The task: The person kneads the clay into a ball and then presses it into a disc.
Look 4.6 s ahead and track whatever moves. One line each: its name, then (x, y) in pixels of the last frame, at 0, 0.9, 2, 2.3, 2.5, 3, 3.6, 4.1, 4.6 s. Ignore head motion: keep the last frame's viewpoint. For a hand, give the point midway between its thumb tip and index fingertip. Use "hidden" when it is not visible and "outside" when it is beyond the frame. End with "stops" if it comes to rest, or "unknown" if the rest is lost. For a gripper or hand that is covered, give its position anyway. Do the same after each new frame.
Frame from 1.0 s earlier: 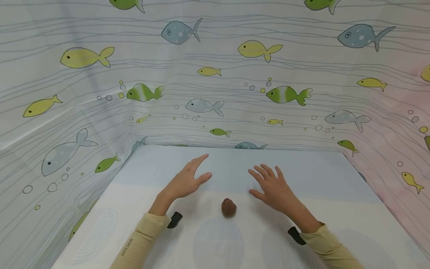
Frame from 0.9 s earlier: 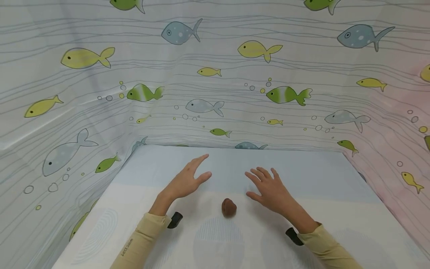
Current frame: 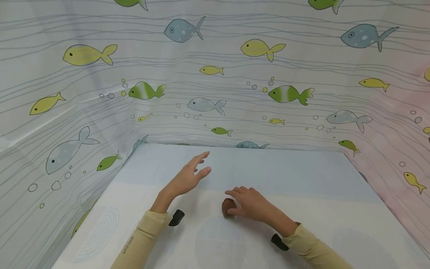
brown clay lump: (229, 208) (228, 209) (232, 178) (232, 174) (231, 170) (223, 167) (219, 165) (220, 164) hidden
left hand: (206, 161) (208, 159) (215, 155) (218, 154) (218, 153) (222, 148) (218, 143) (219, 143) (221, 149)
right hand: (224, 205) (220, 210) (227, 179) (226, 174) (225, 170) (216, 167) (214, 162) (213, 160) (216, 156)

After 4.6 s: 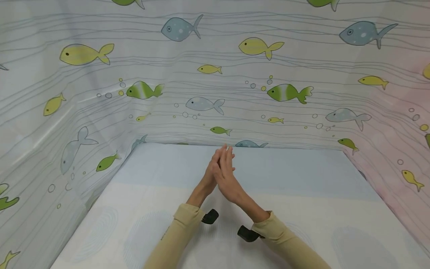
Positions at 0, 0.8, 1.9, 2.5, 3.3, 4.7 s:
brown clay lump: hidden hidden (234, 163) (227, 166) (219, 167) (231, 171)
left hand: (219, 148) (222, 149) (225, 153) (220, 144) (213, 137) (227, 153)
right hand: (214, 155) (226, 143) (238, 145) (225, 153) (219, 162) (233, 148)

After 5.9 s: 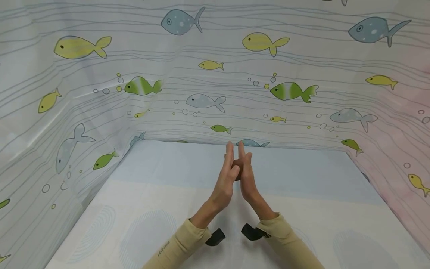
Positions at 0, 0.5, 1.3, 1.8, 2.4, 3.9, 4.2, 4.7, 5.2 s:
brown clay lump: (237, 170) (234, 169) (222, 169) (221, 168) (225, 167) (235, 169) (233, 170) (228, 170) (224, 170)
left hand: (230, 155) (226, 145) (215, 132) (215, 134) (219, 141) (228, 155) (225, 152) (221, 144) (218, 138)
right hand: (241, 147) (237, 150) (226, 163) (226, 164) (230, 159) unknown

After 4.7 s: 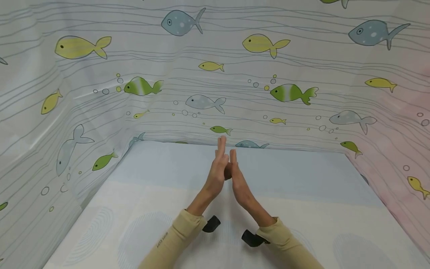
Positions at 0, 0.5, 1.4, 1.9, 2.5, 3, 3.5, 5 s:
brown clay lump: (228, 171) (224, 171) (221, 171) (223, 172) (227, 173) (236, 169) (236, 169) (225, 172)
left hand: (222, 146) (218, 140) (216, 138) (218, 142) (224, 153) (230, 157) (232, 151) (220, 144)
right hand: (230, 155) (225, 161) (223, 167) (224, 166) unknown

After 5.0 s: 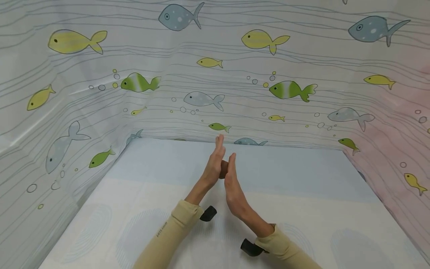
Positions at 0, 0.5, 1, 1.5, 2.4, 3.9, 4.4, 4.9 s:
brown clay lump: (224, 170) (224, 169) (232, 166) (234, 165) (234, 164) (225, 169) (226, 170) (230, 171)
left hand: (219, 141) (219, 147) (227, 152) (230, 151) (228, 152) (220, 143) (222, 149) (227, 154)
right hand: (227, 163) (227, 159) (237, 146) (238, 145) (239, 143) (227, 162) (227, 160) (231, 156)

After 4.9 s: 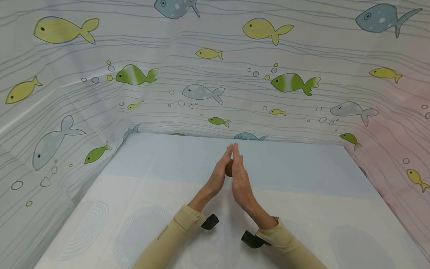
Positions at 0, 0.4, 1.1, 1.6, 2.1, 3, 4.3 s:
brown clay lump: (230, 168) (233, 168) (238, 164) (232, 165) (225, 166) (225, 166) (240, 159)
left hand: (228, 151) (230, 153) (232, 151) (228, 145) (222, 138) (221, 141) (233, 152)
right hand: (232, 153) (238, 147) (242, 143) (235, 151) (227, 160) (228, 157) (248, 134)

